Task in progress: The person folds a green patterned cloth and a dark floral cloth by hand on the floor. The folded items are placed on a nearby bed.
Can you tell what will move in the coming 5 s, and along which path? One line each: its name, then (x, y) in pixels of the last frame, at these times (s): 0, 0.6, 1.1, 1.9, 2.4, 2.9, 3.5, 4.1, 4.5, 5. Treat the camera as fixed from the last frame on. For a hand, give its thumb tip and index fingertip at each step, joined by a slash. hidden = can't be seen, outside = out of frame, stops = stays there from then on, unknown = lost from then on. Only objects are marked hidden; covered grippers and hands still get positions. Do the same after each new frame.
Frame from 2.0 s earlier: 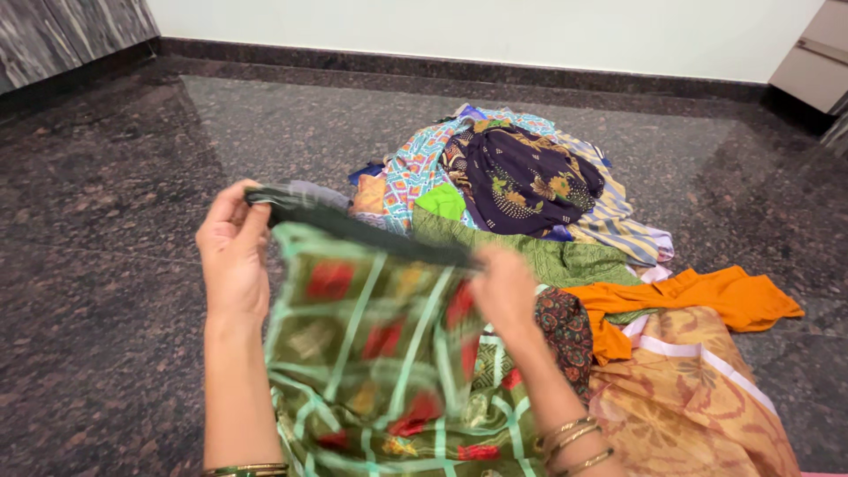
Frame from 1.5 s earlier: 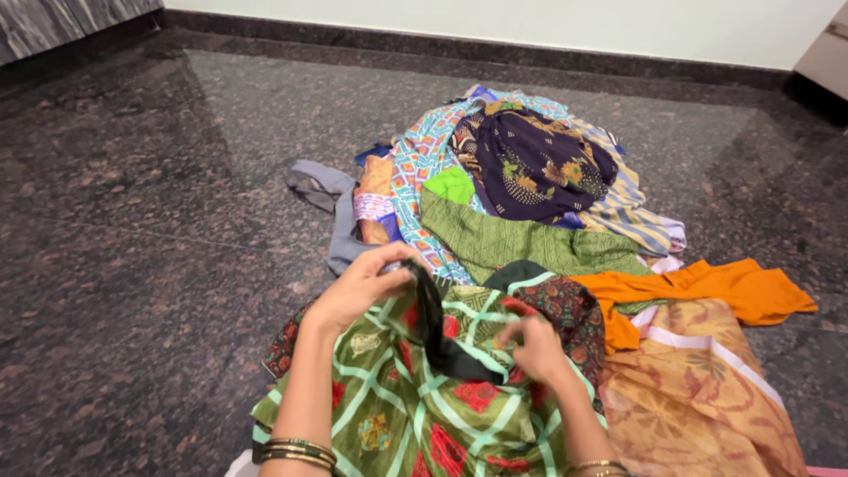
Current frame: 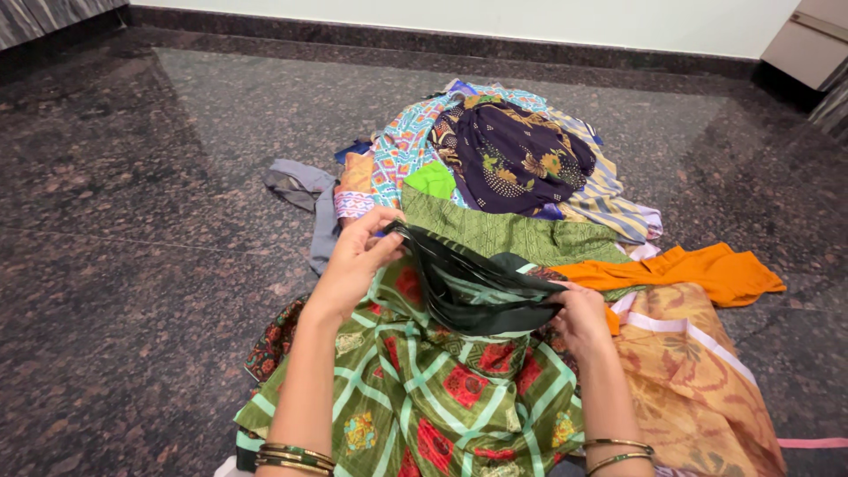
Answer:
green checked cloth with dark floral border: (437, 371) (442, 381) (431, 379) (431, 365) (436, 364) (434, 364) (431, 358) (430, 356) (431, 359) (413, 321)
left hand: (400, 237)/(406, 224) (452, 261)/(457, 250) (468, 270)/(473, 259) (414, 228)/(414, 214) (399, 226)/(399, 214) (386, 222)/(384, 207) (363, 214)/(359, 200) (366, 215)/(364, 201) (372, 218)/(370, 207) (299, 167)/(295, 153)
right hand: (552, 298)/(547, 284) (564, 305)/(551, 302) (562, 318)/(561, 319) (559, 296)/(558, 286) (562, 298)/(567, 290) (570, 298)/(570, 288) (543, 299)/(522, 279) (549, 285)/(552, 282) (563, 285)/(568, 282) (534, 257)/(521, 249)

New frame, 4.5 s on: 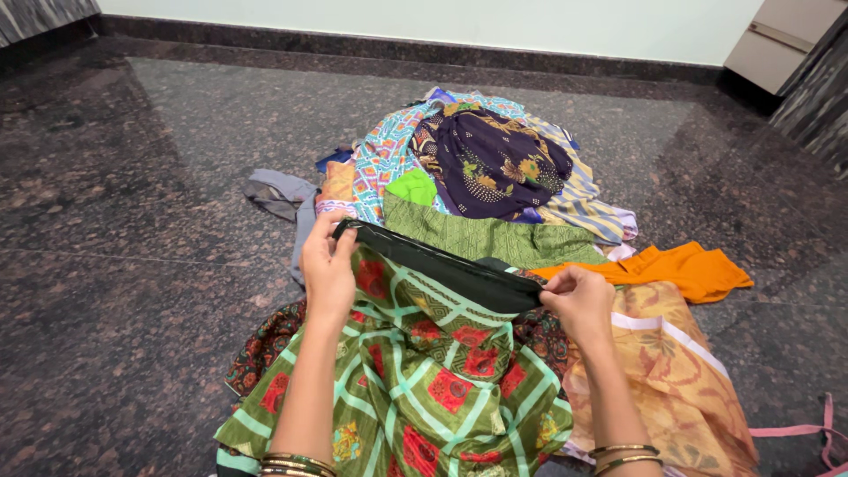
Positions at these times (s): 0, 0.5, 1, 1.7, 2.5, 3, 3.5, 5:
green checked cloth with dark floral border: (417, 371) (399, 331) outside outside outside outside (426, 147) (524, 126)
left hand: (355, 230)/(353, 220) (280, 179)/(277, 167) outside outside unknown
right hand: (545, 292)/(551, 290) (516, 265)/(503, 258) outside outside unknown

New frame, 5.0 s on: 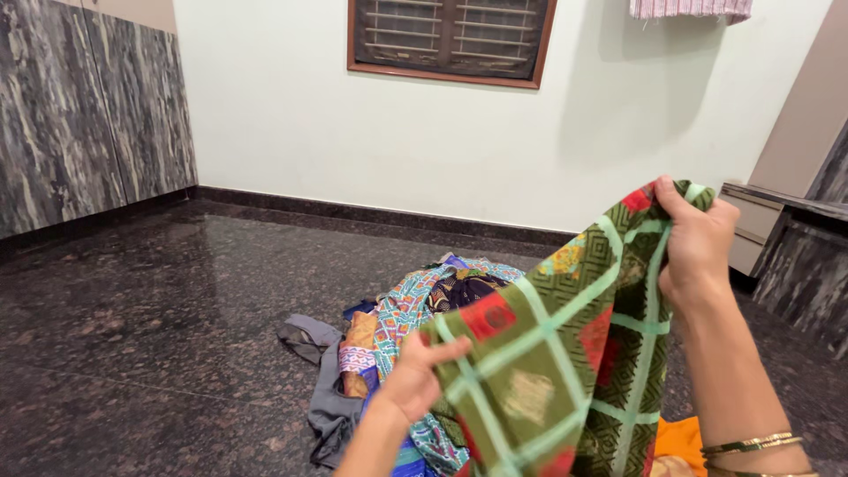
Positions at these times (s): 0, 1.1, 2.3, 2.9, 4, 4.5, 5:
green checked cloth with dark floral border: (563, 351) (491, 258) (434, 243) (435, 251) (409, 256) (322, 259) (213, 302)
left hand: (465, 343)/(468, 321) (389, 105)/(388, 107) (342, 48)/(354, 53) (329, 61)/(323, 67) (295, 50)/(277, 11) (155, 20)/(184, 29) (54, 125)/(25, 99)
right hand: (659, 178)/(650, 195) (613, 123)/(597, 132) (585, 51)/(570, 62) (583, 44)/(574, 70) (544, 43)/(557, 32) (424, 42)/(419, 20) (315, 110)/(328, 98)

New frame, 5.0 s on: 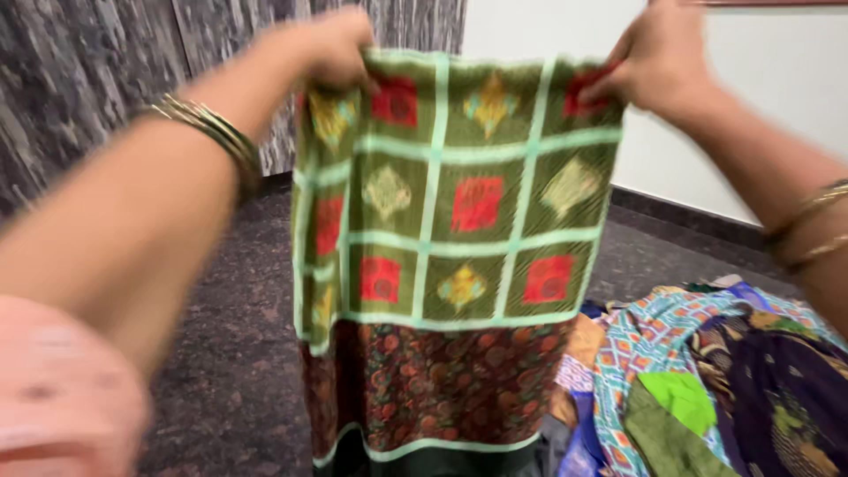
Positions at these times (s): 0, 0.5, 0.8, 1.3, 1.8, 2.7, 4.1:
green checked cloth with dark floral border: (444, 265) (532, 184) (429, 321) outside outside outside outside
left hand: (379, 97)/(367, 75) (408, 74)/(414, 56) (300, 318)/(308, 291) outside (291, 458)/(275, 404) (259, 451)/(285, 412) (233, 474)/(257, 459)

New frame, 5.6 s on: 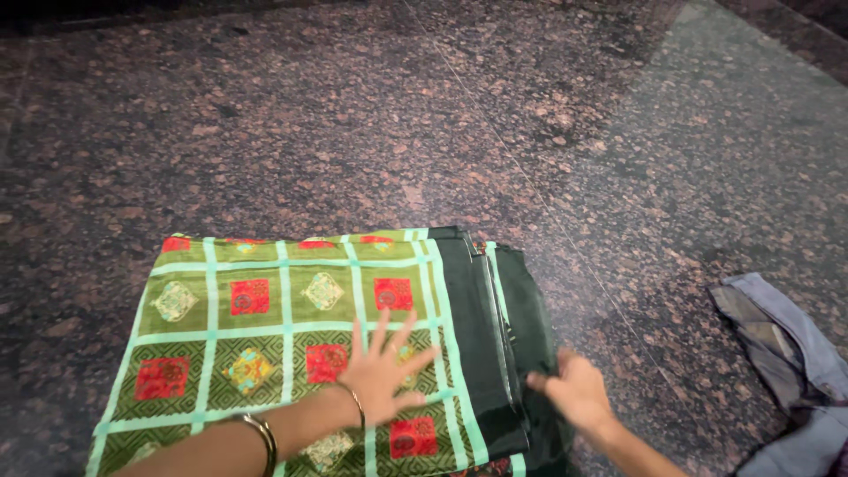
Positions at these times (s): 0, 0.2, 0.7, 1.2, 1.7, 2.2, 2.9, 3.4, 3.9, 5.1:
green checked cloth with dark floral border: (331, 351) (345, 353) (407, 356) (385, 383) (391, 388) (404, 382) (410, 353) (405, 339) (423, 361) (458, 150)
left hand: (424, 402)/(435, 347) (448, 461)/(471, 397) (401, 461)/(439, 410) (367, 309)/(366, 271) (378, 303)/(378, 289) (355, 306)/(346, 287) (372, 388)/(382, 334) (385, 427)/(404, 371) (435, 469)/(461, 416) (310, 201)/(342, 181)
right hand: (528, 376)/(548, 366) (509, 346)/(548, 338) (557, 351)/(596, 309) (469, 291)/(481, 275) (504, 326)/(507, 314) (538, 286)/(543, 283) (572, 438)/(569, 396) (608, 418)/(619, 415) (446, 399)/(457, 339) (635, 230)/(625, 216)

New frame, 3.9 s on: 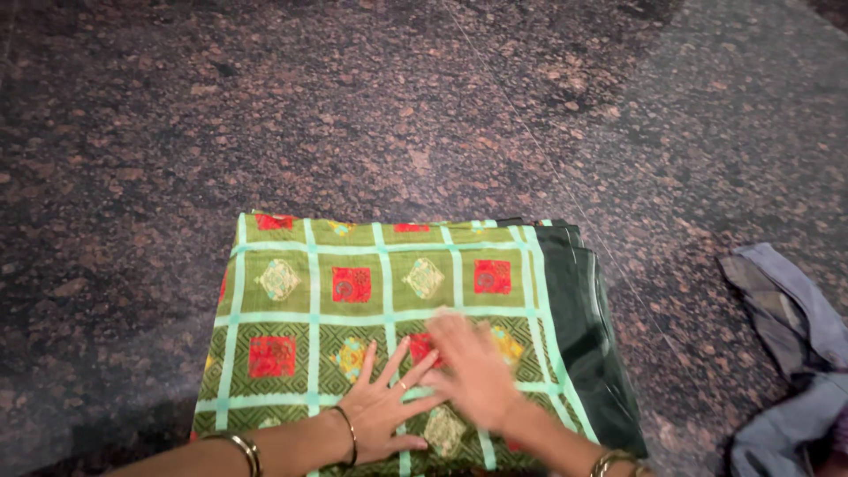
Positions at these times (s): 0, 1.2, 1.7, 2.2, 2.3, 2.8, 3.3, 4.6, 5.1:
green checked cloth with dark floral border: (404, 338) (433, 113) (432, 310) (421, 305) (424, 307) (397, 316) (400, 313) (441, 306) (445, 300)
left hand: (420, 444)/(445, 391) (275, 173)/(308, 150) (331, 386)/(332, 365) (483, 435)/(517, 377) (493, 439)/(527, 387) (409, 369)/(402, 353) (317, 324)/(276, 309) (348, 343)/(381, 331) (367, 392)/(400, 360)
right hand: (429, 375)/(439, 314) (619, 196)/(609, 181) (602, 369)/(584, 341) (582, 322)/(585, 313) (589, 306)/(580, 297) (460, 322)/(462, 271) (443, 309)/(451, 268) (438, 357)/(457, 358) (553, 274)/(582, 251)

